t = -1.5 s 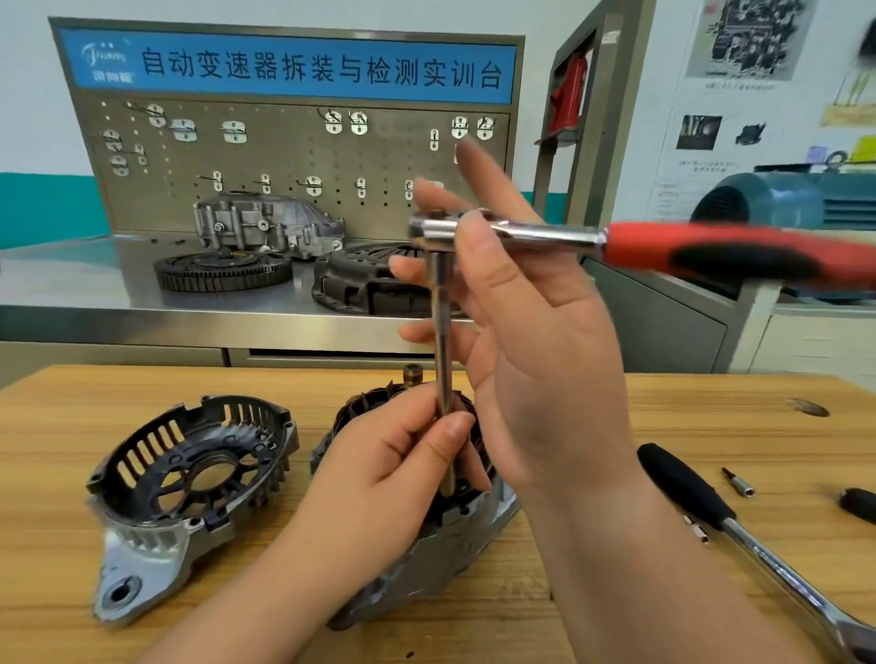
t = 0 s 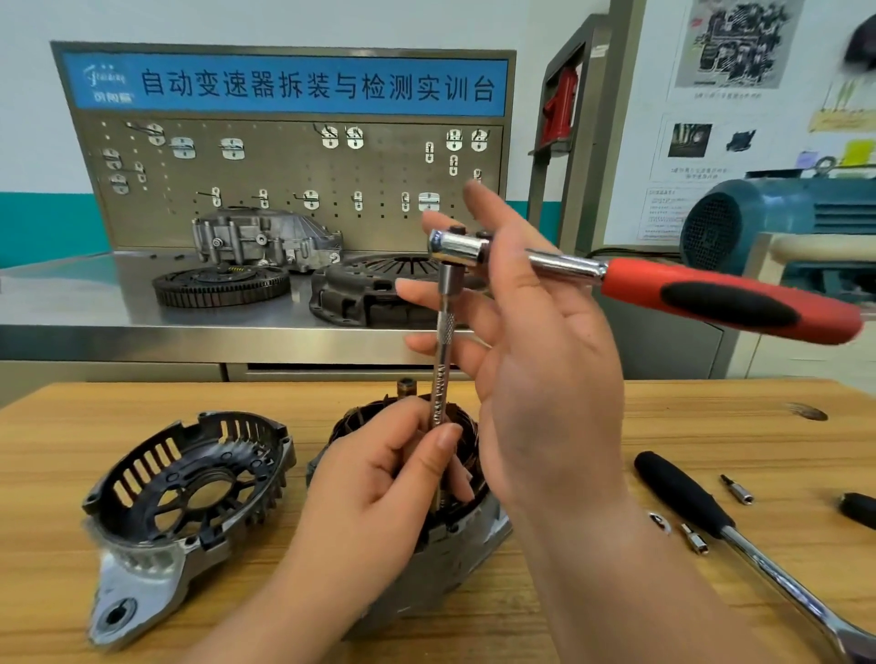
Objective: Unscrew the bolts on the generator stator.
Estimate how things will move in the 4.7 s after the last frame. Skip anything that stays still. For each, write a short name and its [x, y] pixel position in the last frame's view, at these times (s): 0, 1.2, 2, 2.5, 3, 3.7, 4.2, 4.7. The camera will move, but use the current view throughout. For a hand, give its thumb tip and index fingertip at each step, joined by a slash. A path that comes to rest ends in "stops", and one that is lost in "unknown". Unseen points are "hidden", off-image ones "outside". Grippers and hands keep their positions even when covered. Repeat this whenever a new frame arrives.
red-handled ratchet with extension and socket: [612, 278] [594, 264] [593, 256] [582, 241] [558, 241] [550, 231] [550, 250] [616, 295]
left hand: [459, 426]/[466, 439] [464, 423]/[476, 429] [461, 425]/[479, 440] [466, 422]/[476, 455] [454, 430]/[474, 453] [461, 432]/[484, 439] [459, 426]/[480, 460] [472, 425]/[477, 454]
right hand: [488, 236]/[449, 188] [448, 240]/[430, 180] [452, 250]/[431, 196] [472, 233]/[432, 198] [486, 224]/[425, 205] [477, 242]/[401, 232] [506, 222]/[390, 236] [445, 227]/[423, 173]

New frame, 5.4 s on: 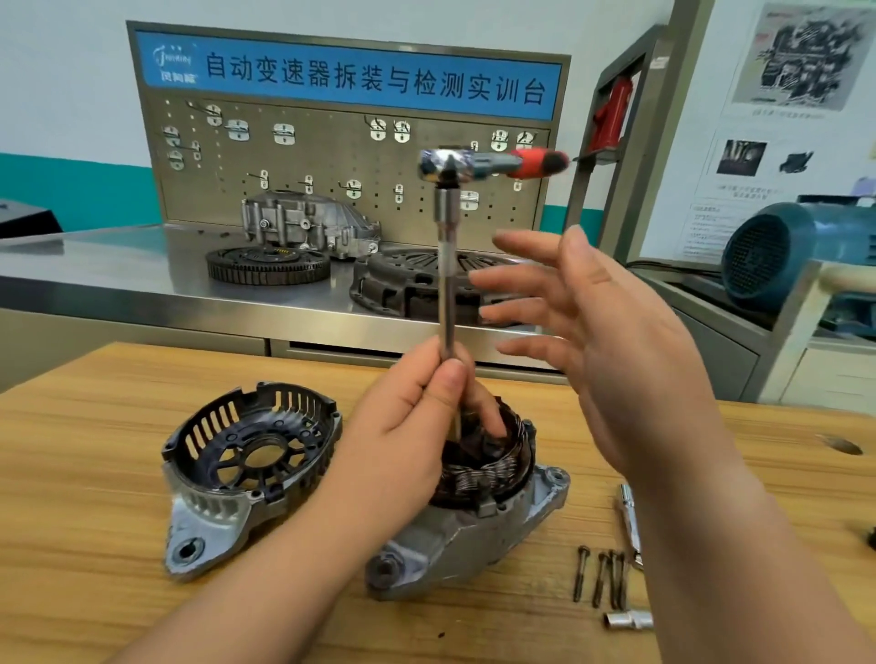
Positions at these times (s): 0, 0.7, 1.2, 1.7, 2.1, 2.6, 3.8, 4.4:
red-handled ratchet with extension and socket: [520, 163] [239, 149] [215, 156] [319, 168] [328, 179] [339, 187] [693, 271] [850, 340]
long bolt with square clamp: hidden hidden [510, 446] [656, 581] [632, 564] [588, 577] stops
left hand: [465, 358]/[484, 393] [397, 304]/[412, 348] [413, 313]/[418, 361] [464, 358]/[462, 413] [465, 363]/[463, 419] [469, 372]/[467, 422] [490, 393]/[504, 397] [500, 486]/[493, 431]
right hand: [562, 233]/[488, 248] [446, 495]/[489, 505] [508, 436]/[515, 455] [653, 530]/[664, 551] [621, 529]/[648, 560] [580, 534]/[619, 556] [715, 240]/[643, 261] [757, 257]/[692, 278]

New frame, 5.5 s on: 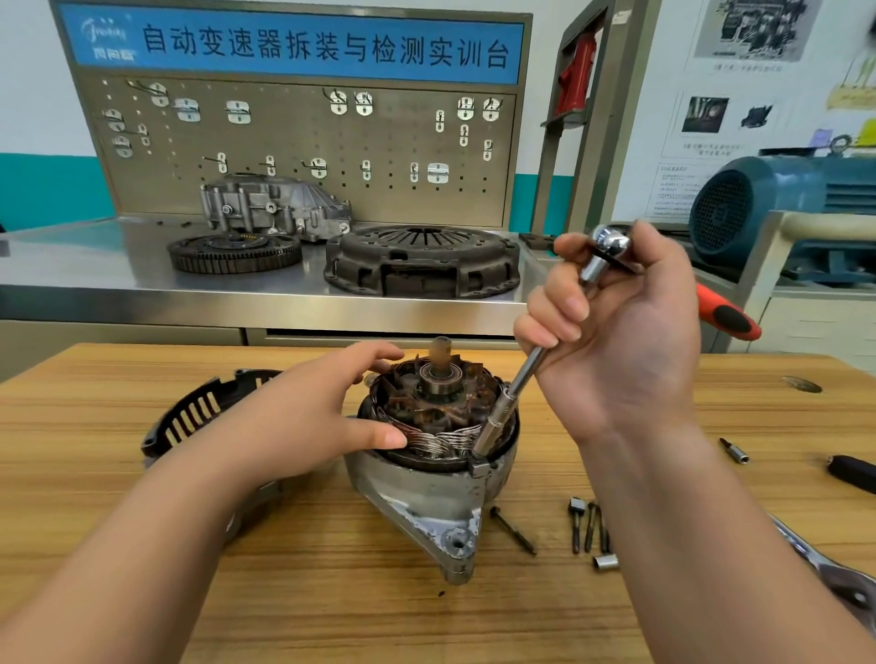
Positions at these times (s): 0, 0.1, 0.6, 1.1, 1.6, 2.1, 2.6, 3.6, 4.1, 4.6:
red-handled ratchet with extension and socket: [701, 300] [696, 297] [650, 247] [655, 252] [626, 226] [625, 221] [624, 219] [552, 202] [603, 226] [622, 254]
generator body with stator and rotor: [435, 459] [436, 459] [435, 461] [436, 462] [451, 458] [451, 459] [451, 458] [451, 460] [449, 450] [462, 471]
left hand: [407, 437]/[418, 341] [409, 437]/[417, 343] [401, 431]/[414, 349] [421, 439]/[427, 359] [498, 507]/[452, 347] [495, 506]/[439, 341] [492, 505]/[439, 342] [484, 508]/[444, 342] [495, 446]/[455, 326] [496, 395]/[503, 393]
right hand: [621, 223]/[561, 251] [611, 225]/[556, 254] [493, 210]/[488, 203] [538, 179]/[476, 222] [506, 188]/[490, 222] [500, 188]/[505, 224] [490, 184]/[508, 226] [409, 194]/[457, 220] [550, 177]/[467, 215] [509, 205]/[459, 209]

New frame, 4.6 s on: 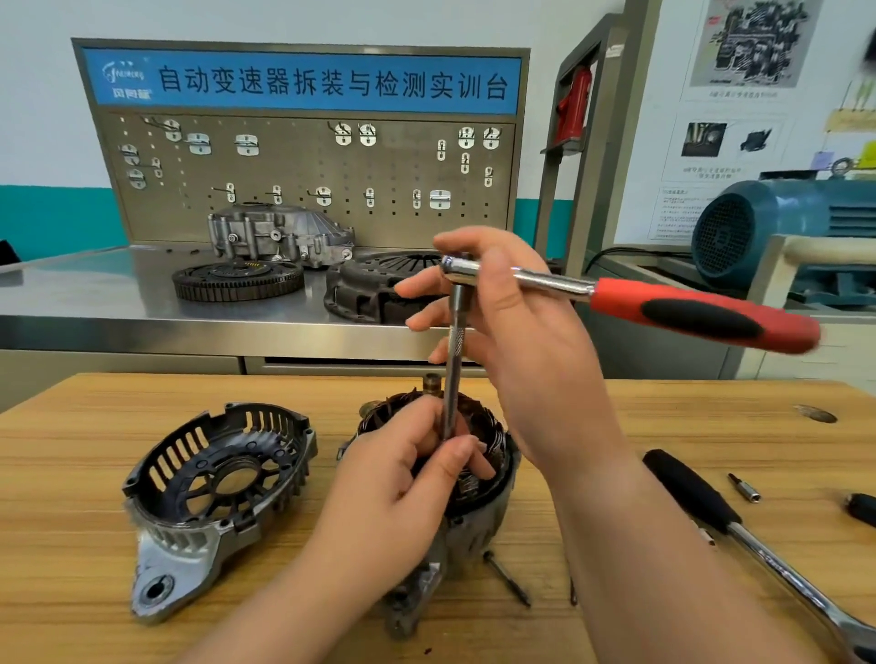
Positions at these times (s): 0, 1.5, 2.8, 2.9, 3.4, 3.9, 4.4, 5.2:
red-handled ratchet with extension and socket: [602, 296] [579, 326] [577, 316] [603, 282] [568, 320] [595, 311] [537, 240] [568, 314]
left hand: [477, 440]/[487, 436] [477, 440]/[492, 433] [478, 432]/[500, 447] [470, 422]/[500, 450] [477, 427]/[498, 455] [485, 438]/[492, 466] [478, 439]/[489, 477] [470, 437]/[484, 467]
right hand: [483, 248]/[435, 251] [473, 251]/[452, 188] [454, 264]/[434, 200] [495, 236]/[446, 195] [441, 257]/[446, 155] [452, 257]/[449, 180] [475, 248]/[403, 216] [450, 254]/[435, 176]

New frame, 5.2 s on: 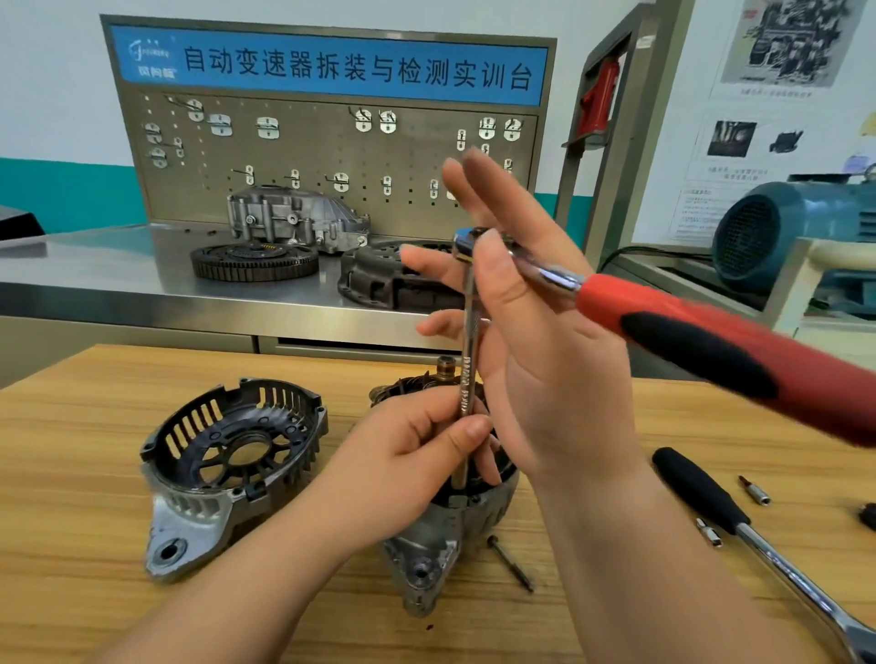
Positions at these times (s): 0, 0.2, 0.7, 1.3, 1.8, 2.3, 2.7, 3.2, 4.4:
red-handled ratchet with extension and socket: [591, 296] [609, 255] [593, 293] [599, 298] [633, 278] [583, 238] [616, 251] [629, 273] [585, 284]
left hand: [483, 418]/[496, 449] [485, 412]/[511, 430] [489, 415]/[510, 431] [493, 416]/[512, 443] [486, 409]/[502, 439] [488, 408]/[503, 445] [487, 400]/[505, 439] [486, 406]/[494, 441] [490, 410]/[503, 434]
right hand: [478, 227]/[467, 147] [537, 216]/[447, 193] [470, 229]/[493, 127] [473, 229]/[491, 132] [496, 218]/[492, 139] [534, 219]/[441, 200] [531, 214]/[460, 179] [503, 227]/[485, 166] [471, 231]/[446, 175]

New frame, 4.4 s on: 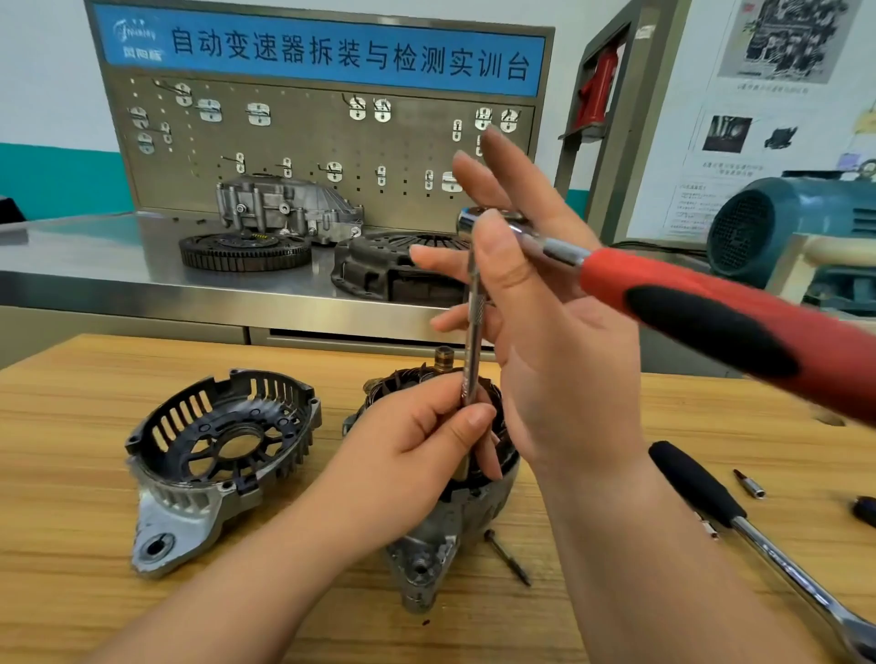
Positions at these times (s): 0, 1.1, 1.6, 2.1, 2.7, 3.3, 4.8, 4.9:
red-handled ratchet with extension and socket: [593, 271] [642, 246] [593, 227] [642, 248] [621, 230] [617, 225] [652, 234] [608, 294]
left hand: [491, 403]/[503, 427] [490, 407]/[504, 433] [496, 404]/[519, 426] [490, 395]/[522, 392] [485, 399]/[530, 386] [485, 399]/[526, 389] [495, 403]/[511, 420] [498, 402]/[509, 430]
right hand: [477, 211]/[449, 153] [497, 206]/[473, 144] [536, 195]/[444, 201] [545, 185]/[473, 156] [541, 190]/[459, 164] [535, 189]/[465, 150] [480, 202]/[429, 173] [449, 253]/[413, 260]

